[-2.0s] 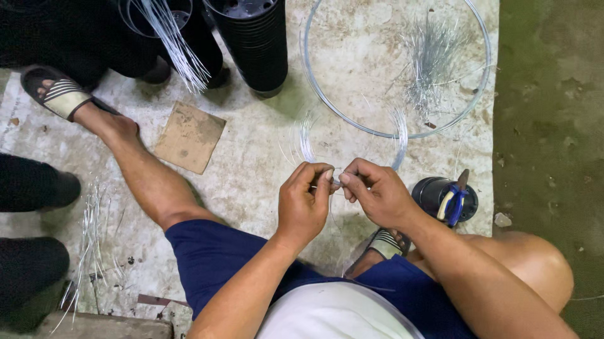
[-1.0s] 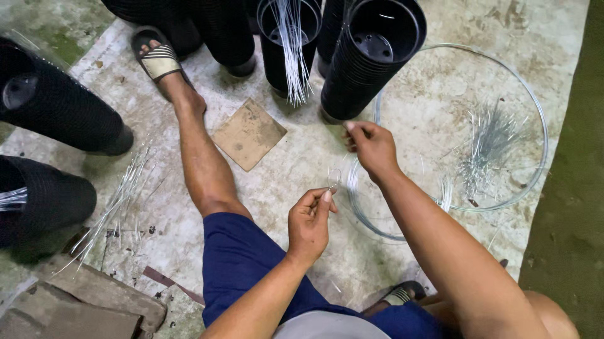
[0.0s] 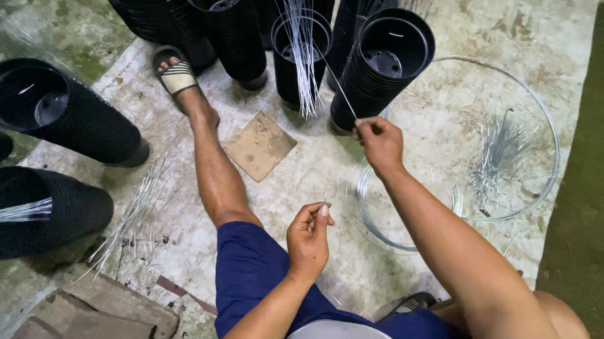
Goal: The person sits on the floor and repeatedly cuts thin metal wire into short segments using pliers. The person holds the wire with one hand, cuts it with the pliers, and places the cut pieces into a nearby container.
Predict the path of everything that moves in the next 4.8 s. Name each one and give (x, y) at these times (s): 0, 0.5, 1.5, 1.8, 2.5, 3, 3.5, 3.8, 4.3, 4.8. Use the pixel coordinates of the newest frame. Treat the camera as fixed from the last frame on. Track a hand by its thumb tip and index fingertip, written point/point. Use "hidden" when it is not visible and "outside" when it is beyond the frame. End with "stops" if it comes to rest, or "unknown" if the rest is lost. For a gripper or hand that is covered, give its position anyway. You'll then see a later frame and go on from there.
long thin silver wire: (340, 89) (417, 227) (420, 269) (406, 257) (400, 258) (400, 257) (401, 257) (402, 258) (404, 262) (399, 259)
short bent wire piece: (327, 199) (383, 204) (443, 242) (445, 237) (457, 236) (459, 243) (455, 246) (454, 247) (452, 248) (448, 249)
left hand: (326, 210)/(330, 207) (380, 212)/(380, 209) (445, 243)/(443, 248) (444, 244)/(443, 235) (443, 248)/(448, 242) (441, 255)/(445, 249) (440, 257)/(445, 250) (440, 258)/(445, 250) (440, 258)/(446, 251) (435, 257)/(437, 253)
right hand: (359, 121)/(357, 126) (452, 239)/(451, 233) (460, 238)/(449, 231) (457, 231)/(450, 229) (463, 242)/(452, 234) (455, 244)/(451, 243) (447, 250)/(447, 246) (444, 252)/(446, 247) stops

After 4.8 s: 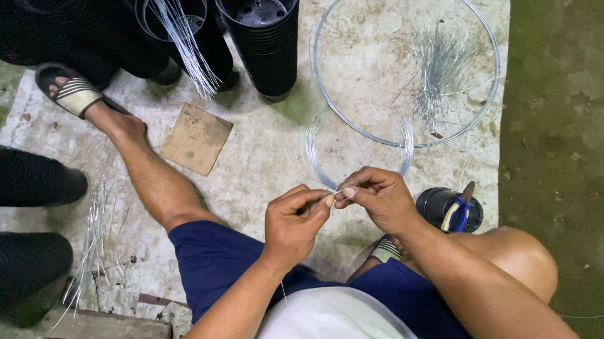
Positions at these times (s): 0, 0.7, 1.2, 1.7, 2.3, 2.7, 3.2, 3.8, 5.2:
long thin silver wire: (302, 215) (302, 211) (297, 215) (305, 232) (298, 218) (294, 226) (291, 221) (299, 221) (275, 229)
short bent wire piece: (346, 189) (339, 174) (339, 199) (340, 197) (338, 185) (339, 181) (337, 203) (343, 191) (323, 193)
left hand: (330, 202)/(332, 197) (327, 189)/(327, 186) (331, 211)/(332, 204) (332, 208)/(334, 206) (329, 190)/(329, 187) (329, 193)/(327, 187) (330, 214)/(332, 209) (328, 200)/(330, 200) (319, 200)/(318, 195)
right hand: (348, 190)/(346, 190) (339, 199)/(337, 193) (343, 197)/(340, 193) (345, 200)/(342, 201) (344, 196)/(344, 190) (342, 199)/(336, 191) (344, 201)/(343, 200) (342, 200)/(340, 200) (334, 207)/(328, 196)

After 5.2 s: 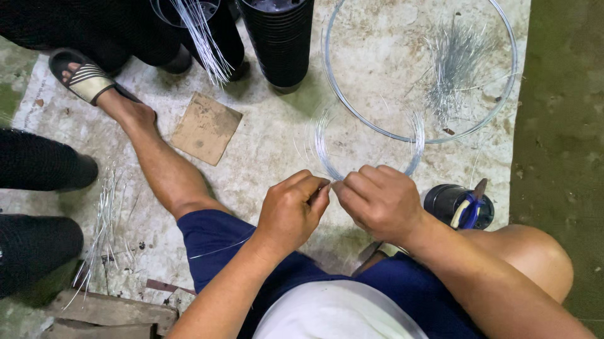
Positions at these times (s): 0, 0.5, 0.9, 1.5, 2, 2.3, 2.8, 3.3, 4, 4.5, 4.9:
long thin silver wire: (283, 218) (292, 220) (294, 221) (289, 215) (286, 218) (287, 219) (285, 217) (284, 225) (285, 235) (283, 227) (286, 220)
short bent wire piece: (333, 184) (338, 205) (341, 206) (343, 199) (344, 205) (354, 210) (355, 209) (352, 205) (337, 202) (342, 208) (344, 218)
left hand: (328, 191)/(328, 185) (332, 211)/(333, 207) (333, 213)/(332, 207) (326, 210)/(329, 201) (328, 213)/(333, 204) (332, 218)/(335, 209) (331, 221)/(333, 212) (332, 215)/(333, 210) (332, 211)/(329, 209) (335, 218)/(331, 214) (338, 227)/(335, 222)
right hand: (343, 198)/(338, 187) (342, 201)/(340, 203) (345, 200)/(343, 208) (354, 205)/(347, 188) (344, 211)/(344, 197) (345, 216)/(347, 206) (351, 219)/(349, 214) (348, 215)/(342, 211) (343, 208)/(344, 200) (351, 213)/(346, 206) (353, 218)/(349, 220)

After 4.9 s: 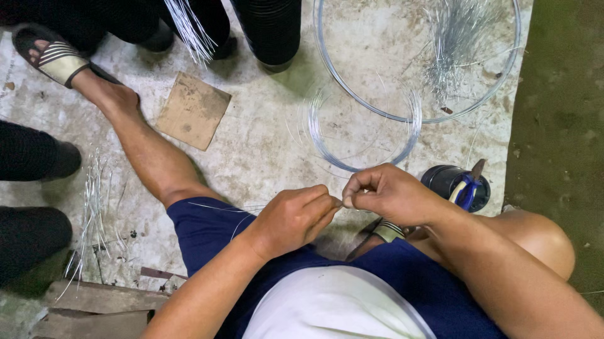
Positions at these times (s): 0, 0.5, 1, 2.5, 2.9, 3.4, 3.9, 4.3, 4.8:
pliers with blue and cream handles: (470, 183) (470, 183) (470, 183) (471, 176) (434, 144) (347, 200) (341, 200) (341, 199) (344, 209)
long thin silver wire: (281, 207) (275, 193) (279, 180) (356, 125) (334, 92) (299, 75) (310, 90) (311, 97) (332, 124)
short bent wire piece: (343, 203) (342, 200) (346, 194) (357, 185) (328, 177) (292, 185) (297, 186) (298, 183) (300, 193)
left hand: (336, 214)/(333, 208) (326, 209)/(332, 197) (336, 193)/(337, 187) (364, 188)/(365, 183) (333, 182)/(332, 170) (295, 189)/(294, 178) (298, 193)/(297, 179) (298, 194)/(298, 178) (297, 198)/(300, 196)
right hand: (351, 203)/(347, 205) (353, 197)/(345, 202) (356, 199)/(352, 200) (446, 185)/(485, 179) (428, 153)/(440, 137) (347, 213)/(344, 195) (345, 216)/(346, 199) (349, 215)/(348, 196) (348, 221)/(347, 207)

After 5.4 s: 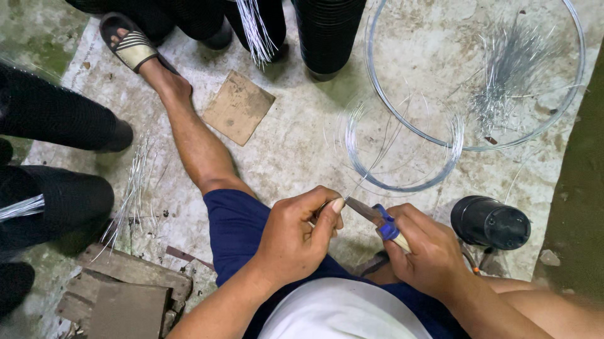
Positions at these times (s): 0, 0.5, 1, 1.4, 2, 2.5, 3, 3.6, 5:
pliers with blue and cream handles: (385, 224) (383, 221) (376, 221) (379, 217) (381, 214) (380, 214) (380, 213) (452, 164) (530, 224)
long thin silver wire: (387, 146) (389, 139) (404, 129) (404, 128) (405, 137) (401, 139) (405, 149) (414, 155) (370, 221)
short bent wire piece: (341, 201) (332, 197) (331, 194) (343, 193) (347, 190) (346, 192) (350, 193) (373, 198) hidden
left hand: (339, 206)/(342, 208) (338, 199)/(346, 209) (333, 196)/(344, 208) (336, 195)/(348, 203) (338, 193)/(349, 200) (336, 193)/(349, 202) (339, 197)/(350, 205) (369, 202)/(375, 203) (355, 223)/(356, 214)
right hand: (386, 238)/(387, 222) (378, 234)/(380, 221) (367, 238)/(366, 227) (369, 231)/(369, 215) (370, 231)/(368, 221) (369, 229)/(376, 222) (369, 226)/(375, 217) (444, 170)/(457, 174) (370, 226)/(371, 220)

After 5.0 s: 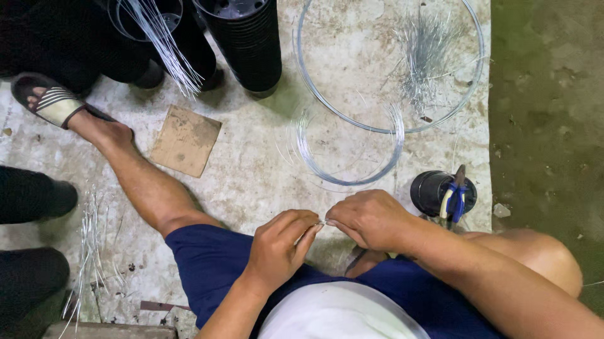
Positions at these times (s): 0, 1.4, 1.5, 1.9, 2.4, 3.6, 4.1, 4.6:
long thin silver wire: (330, 223) (332, 235) (332, 238) (304, 244) (307, 239) (389, 134) (453, 82) hidden
left hand: (316, 230)/(315, 220) (273, 259)/(281, 246) (259, 262)/(266, 247) (200, 280)/(203, 260) (212, 271)/(214, 263) (335, 215)/(338, 215) (311, 235)/(312, 233) (304, 234)/(304, 234)
right hand: (332, 227)/(332, 221) (352, 242)/(350, 238) (359, 241)/(361, 238) (377, 238)/(382, 237) (408, 220)/(395, 216) (388, 161)/(381, 161) (456, 83)/(458, 89) (362, 168)/(362, 162)

